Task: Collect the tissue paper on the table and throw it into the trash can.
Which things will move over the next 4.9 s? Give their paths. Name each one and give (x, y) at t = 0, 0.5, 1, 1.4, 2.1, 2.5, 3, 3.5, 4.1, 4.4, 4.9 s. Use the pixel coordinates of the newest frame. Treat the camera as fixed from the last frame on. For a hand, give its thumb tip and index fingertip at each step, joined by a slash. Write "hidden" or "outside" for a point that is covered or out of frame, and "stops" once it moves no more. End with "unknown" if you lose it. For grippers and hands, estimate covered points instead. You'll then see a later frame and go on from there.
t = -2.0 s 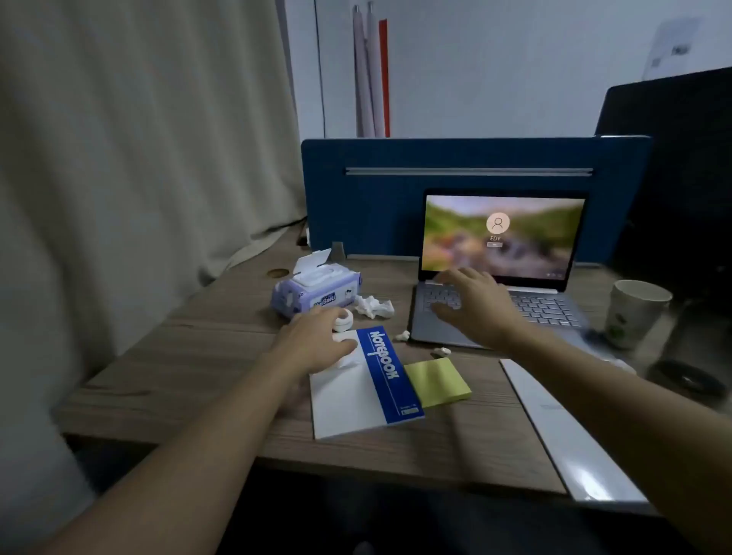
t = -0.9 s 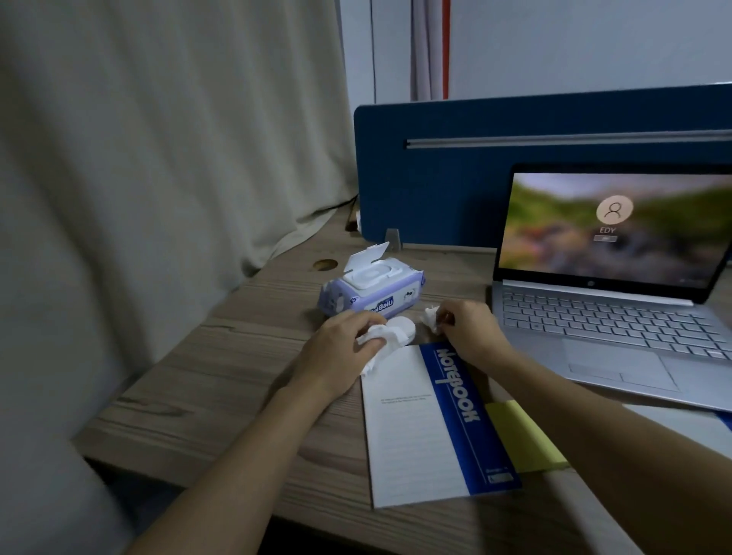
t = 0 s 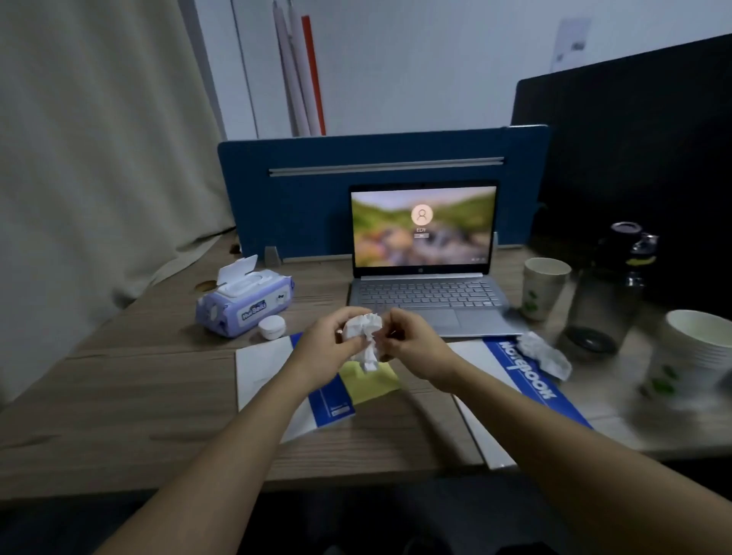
crumpled white tissue: (360, 330) (405, 348) (365, 351) (388, 350) (443, 355) (609, 409) outside outside outside outside outside
crumpled white tissue: (544, 355) (532, 351) (522, 348) (434, 335) (472, 373) hidden hidden hidden hidden hidden hidden
left hand: (366, 338)/(374, 312) (405, 346)/(404, 342) (364, 349)/(362, 345) (388, 347)/(384, 346) (431, 371)/(444, 342) (590, 419)/(616, 395) outside outside outside outside outside
right hand: (380, 340)/(380, 337) (509, 341)/(501, 324) (531, 340)/(527, 337) (447, 338)/(446, 338) (466, 355)/(466, 354) (640, 416)/(640, 414) outside outside outside outside outside

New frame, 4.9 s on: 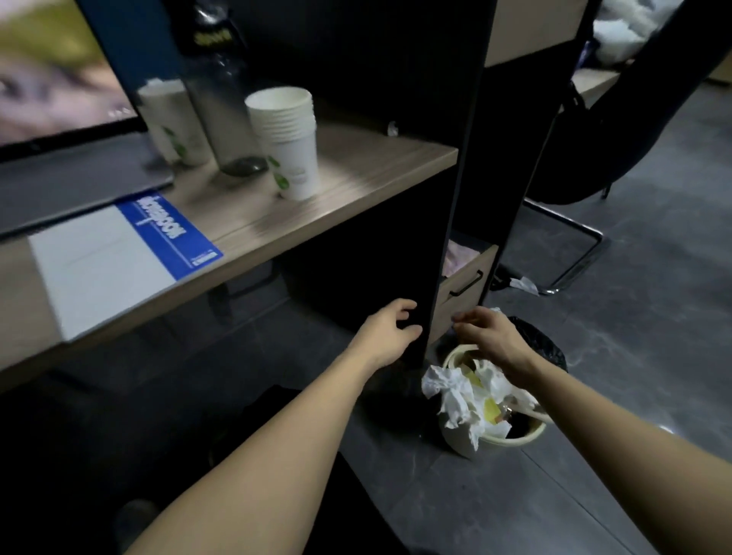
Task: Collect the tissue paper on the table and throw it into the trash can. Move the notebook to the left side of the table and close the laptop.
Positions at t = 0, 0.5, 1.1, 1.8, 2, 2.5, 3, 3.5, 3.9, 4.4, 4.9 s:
white and blue notebook: (120, 261) (120, 261) (120, 261) (120, 272) (108, 265) outside outside outside outside outside outside
left hand: (420, 326)/(414, 304) (298, 229)/(295, 207) (64, 291)/(44, 254) (7, 264)/outside (27, 294)/(22, 268) outside outside outside outside outside outside
right hand: (457, 327)/(453, 322) (329, 244)/(340, 236) (158, 236)/(179, 214) (154, 253)/(173, 238) (158, 256)/(170, 253) outside outside outside outside outside outside

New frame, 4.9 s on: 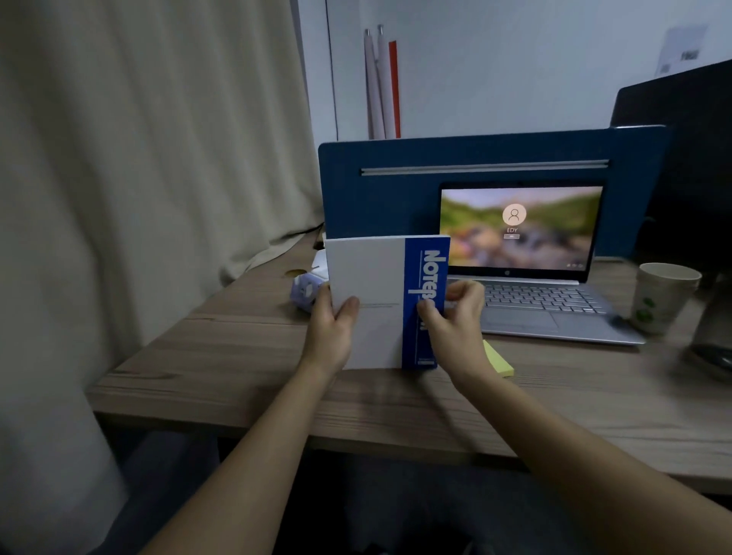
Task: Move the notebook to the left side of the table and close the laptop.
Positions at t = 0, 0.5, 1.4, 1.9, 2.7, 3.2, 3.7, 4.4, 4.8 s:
white and blue notebook: (387, 302) (403, 287) (411, 284) (397, 280) (387, 278) stops
purple wet wipes pack: (310, 287) (310, 287) (338, 285) (298, 286) (292, 290) stops
left hand: (353, 296)/(349, 277) (372, 310)/(370, 300) (335, 295)/(300, 263) (302, 298)/(259, 275) (355, 315)/(352, 293) (357, 311)/(357, 289) (459, 308)/(455, 287) (468, 331)/(446, 281) (459, 325)/(432, 273)
right hand: (424, 298)/(444, 288) (442, 307)/(440, 300) (437, 279)/(444, 281) (420, 273)/(429, 275) (408, 278)/(417, 275) (440, 274)/(436, 271) (544, 229)/(544, 216) (510, 210)/(519, 189) (519, 220)/(531, 195)

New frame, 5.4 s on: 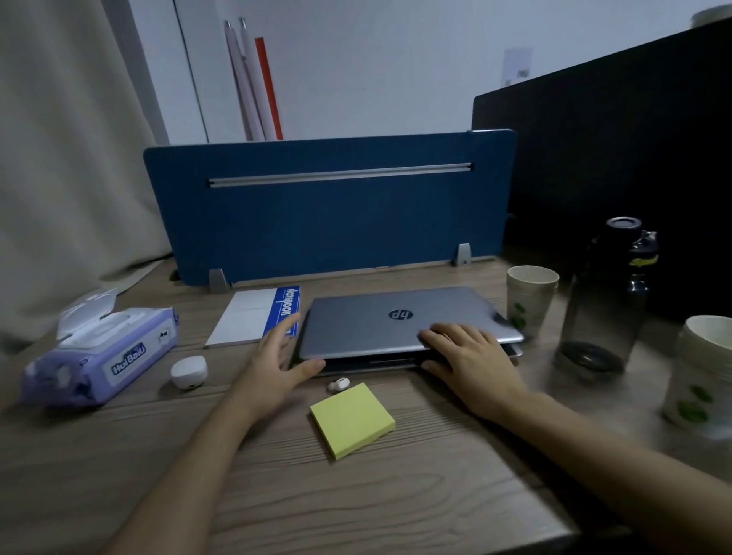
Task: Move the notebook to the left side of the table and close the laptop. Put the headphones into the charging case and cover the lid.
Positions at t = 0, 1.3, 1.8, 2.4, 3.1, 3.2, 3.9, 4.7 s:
white and blue notebook: (256, 316) (256, 316) (256, 316) (257, 312) (263, 301) (263, 300) (257, 303) (257, 303)
silver HP laptop: (403, 324) (376, 292) stops
round white earbud charging case: (189, 372) (189, 372) (189, 372) (189, 372) (189, 372) (189, 372) (185, 369) (298, 327)
left hand: (325, 362)/(301, 312) (321, 318)/(314, 305) (316, 316)/(308, 310) (263, 334)/(259, 326) (269, 317)/(264, 313) (271, 318)/(270, 310) (196, 365)/(192, 336) (301, 345)/(296, 308)
right hand: (424, 360)/(424, 338) (399, 313)/(396, 309) (386, 313)/(384, 304) (360, 320)/(361, 311) (358, 315)/(366, 305) (359, 316)/(366, 305) (360, 356)/(357, 340) (316, 315)/(301, 321)

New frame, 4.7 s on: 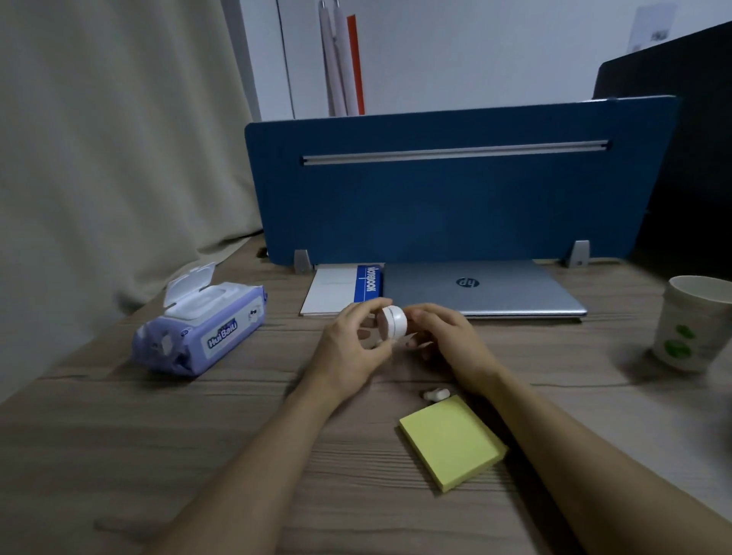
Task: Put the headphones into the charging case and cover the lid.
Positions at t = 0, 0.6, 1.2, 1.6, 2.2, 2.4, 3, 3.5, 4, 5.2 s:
round white earbud charging case: (391, 323) (398, 333) (354, 340) (344, 349) (364, 349) (367, 352) (358, 351) (361, 357) (383, 360) (390, 364)
white earbud: (382, 341) (382, 341) (382, 341) (381, 340) (381, 326) (376, 341) (366, 351) (366, 351) hidden hidden
white earbud: (437, 395) (437, 395) (437, 395) (437, 395) (437, 395) (437, 395) (437, 395) (425, 390) (401, 347) hidden
left hand: (392, 342)/(390, 300) (397, 351)/(396, 311) (344, 309)/(351, 314) (329, 319)/(329, 321) (345, 319)/(348, 321) (351, 319)/(354, 321) (342, 317)/(346, 320) (344, 322)/(350, 326) (363, 332)/(370, 328) (398, 376)/(398, 337)
right hand: (412, 311)/(394, 315) (400, 322)/(388, 330) (395, 341)/(394, 332) (378, 341)/(379, 330) (381, 333)/(370, 321) (379, 346)/(366, 333) (429, 364)/(417, 368) (426, 390)/(423, 384) (399, 355)/(397, 344) (438, 319)/(426, 320)

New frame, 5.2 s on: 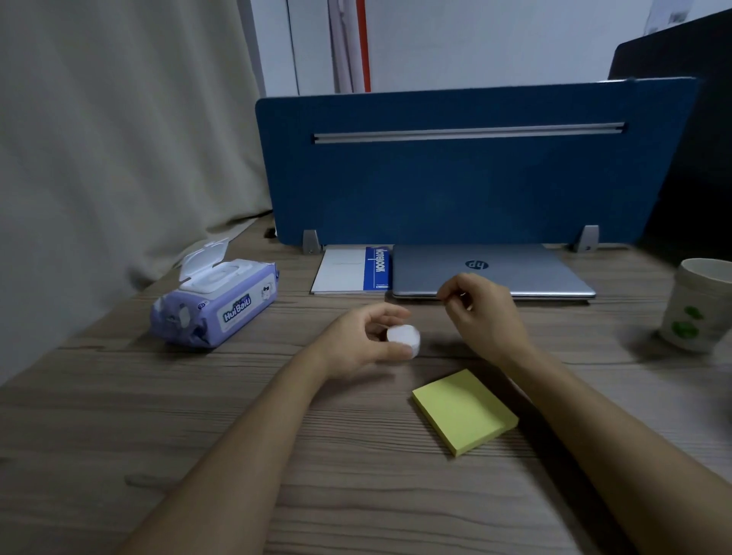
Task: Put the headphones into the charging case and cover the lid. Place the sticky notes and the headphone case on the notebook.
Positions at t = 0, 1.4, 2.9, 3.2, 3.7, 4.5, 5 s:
round white earbud charging case: (403, 340) (354, 274) stops
yellow sticky note pad: (464, 411) (464, 411) (441, 383) (433, 364) (402, 290) (359, 263) (362, 263)
left hand: (410, 351)/(410, 314) (353, 285)/(357, 256) (439, 417)/(412, 324) (427, 394)/(408, 315) (369, 302)/(353, 269) (358, 290)/(340, 268) (357, 291)/(339, 268)
right hand: (450, 297)/(438, 298) (429, 305)/(419, 308) (453, 409)/(442, 343) (441, 388)/(438, 331) (404, 312)/(418, 273) (365, 271)/(376, 261) (399, 261)/(390, 262)

